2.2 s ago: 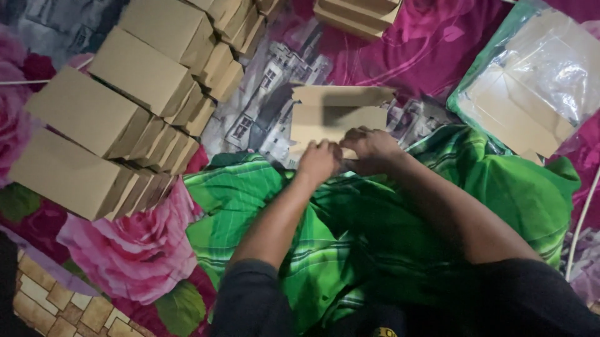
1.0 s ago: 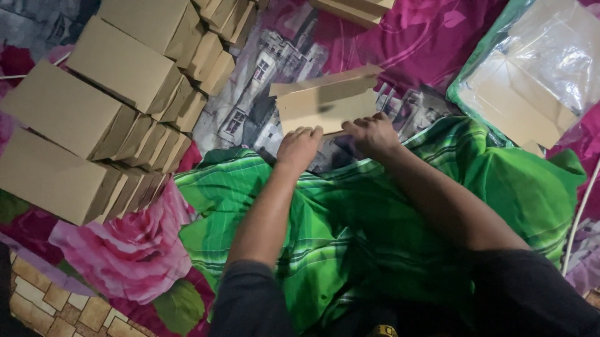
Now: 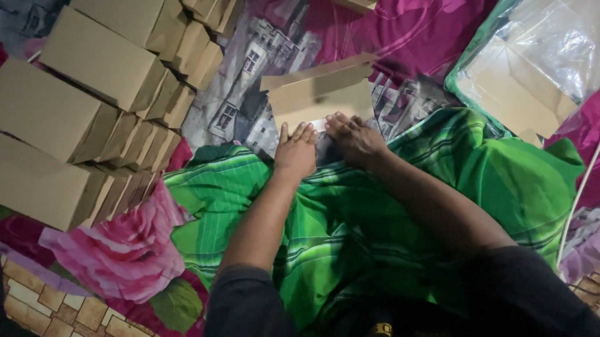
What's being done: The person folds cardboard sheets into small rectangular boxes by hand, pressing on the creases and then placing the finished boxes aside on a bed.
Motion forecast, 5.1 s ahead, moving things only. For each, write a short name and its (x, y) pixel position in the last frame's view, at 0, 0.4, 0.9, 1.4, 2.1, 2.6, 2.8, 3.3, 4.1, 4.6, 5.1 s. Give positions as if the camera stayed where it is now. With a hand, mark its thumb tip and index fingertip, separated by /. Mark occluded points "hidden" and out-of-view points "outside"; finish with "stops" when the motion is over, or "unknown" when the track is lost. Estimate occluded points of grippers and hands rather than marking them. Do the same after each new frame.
brown cardboard box blank: (319, 97) (319, 96) (321, 99) (325, 93) (326, 95) (320, 106) (315, 115) (315, 114) (310, 97) (304, 97) (306, 103)
left hand: (310, 150)/(315, 130) (305, 150)/(309, 134) (290, 151)/(290, 137) (299, 152)/(289, 137) (309, 143)/(314, 130) (302, 147)/(306, 127) (298, 153)/(303, 126) (307, 151)/(308, 147) (296, 121)/(295, 115) (288, 117)/(280, 88) (305, 129)/(297, 104)
right hand: (335, 141)/(325, 127) (344, 136)/(328, 123) (352, 136)/(339, 122) (354, 121)/(349, 110) (348, 136)/(339, 126) (356, 124)/(348, 120) (351, 132)/(346, 128) (355, 133)/(352, 135) (355, 108)/(344, 98) (337, 99)/(326, 76) (327, 118)/(314, 98)

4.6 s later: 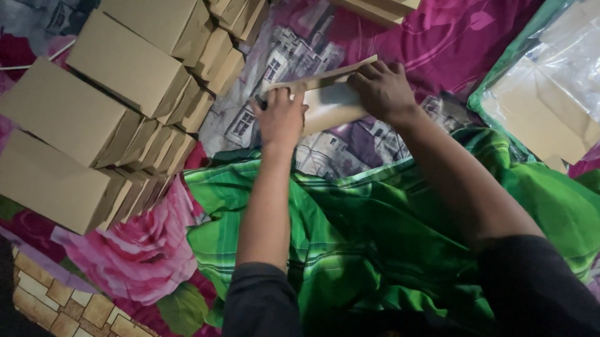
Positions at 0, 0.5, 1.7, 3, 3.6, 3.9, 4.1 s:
brown cardboard box blank: (324, 96) (325, 103) (325, 108) (333, 95) (362, 117) (356, 129) (354, 131)
left hand: (306, 117)/(300, 86) (322, 129)/(316, 103) (302, 139)/(299, 110) (326, 128)/(332, 102) (310, 132)/(322, 148) (306, 121)/(305, 112) (310, 121)/(307, 126)
right hand: (358, 100)/(348, 77) (345, 120)/(334, 98) (368, 125)/(357, 101) (395, 98)/(406, 63) (405, 147)/(392, 122) (398, 142)/(388, 144) (390, 148)/(379, 136)

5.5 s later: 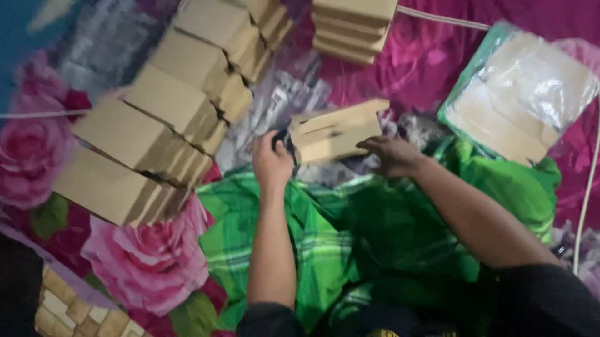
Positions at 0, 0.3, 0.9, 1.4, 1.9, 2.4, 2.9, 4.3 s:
brown cardboard box blank: (337, 132) (330, 130) (323, 134) (331, 127) (344, 129) stops
left hand: (280, 144)/(274, 136) (318, 176)/(315, 163) (312, 169)/(307, 160) (305, 147)/(302, 148) (317, 180)/(320, 162) (316, 170)/(316, 174) (322, 168)/(311, 169) (322, 174)/(320, 173)
right hand: (371, 172)/(362, 149) (373, 161)/(364, 149) (353, 184)/(335, 175) (352, 183)/(335, 174) (352, 167)/(351, 165) (333, 178)/(335, 162) (325, 172)/(333, 164) (347, 162)/(348, 151)

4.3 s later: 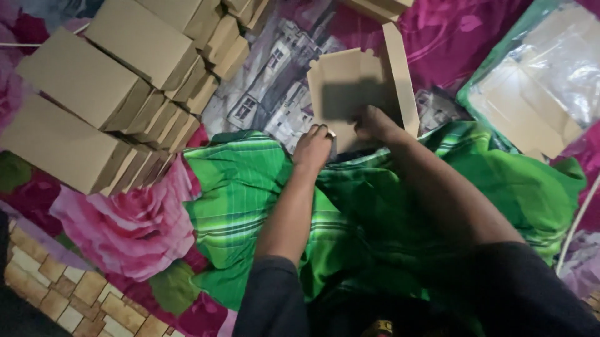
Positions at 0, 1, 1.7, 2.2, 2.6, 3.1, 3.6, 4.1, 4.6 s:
brown cardboard box blank: (361, 94) (355, 99) (358, 92) (357, 90) (358, 92) (359, 93) (360, 96) (334, 98) (336, 98)
left hand: (330, 140)/(327, 140) (327, 158)/(321, 135) (330, 127)/(318, 124) (338, 130)/(322, 121) (334, 132)/(322, 122) (329, 133)/(325, 130) (336, 137)/(337, 129) (318, 145)/(318, 135) (338, 148)/(333, 140)
right hand: (356, 129)/(358, 116) (358, 154)/(357, 124) (358, 123)/(364, 122) (346, 126)/(362, 124) (349, 132)/(359, 125) (360, 129)/(367, 121) (364, 128)/(367, 118) (359, 153)/(357, 121) (346, 154)/(351, 137)

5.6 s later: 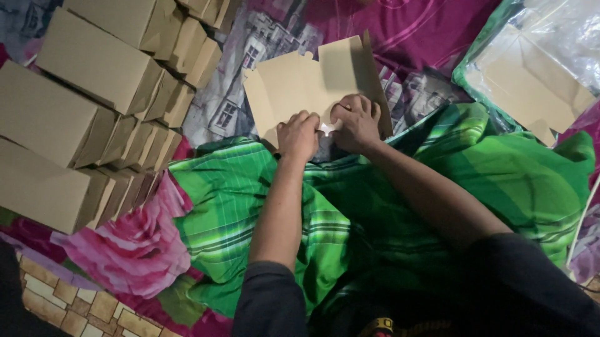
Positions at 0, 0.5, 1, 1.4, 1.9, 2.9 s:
brown cardboard box blank: (315, 92) (314, 89) (306, 90) (297, 94) stops
left hand: (320, 132)/(314, 128) (318, 133)/(317, 132) (316, 137)/(319, 133) (308, 138)/(311, 134) (323, 145)/(317, 139) (325, 139)/(326, 128)
right hand: (331, 136)/(336, 120) (334, 132)/(337, 114) (357, 110)/(351, 102) (354, 131)/(345, 112) (352, 139)/(349, 121) (332, 139)/(346, 122)

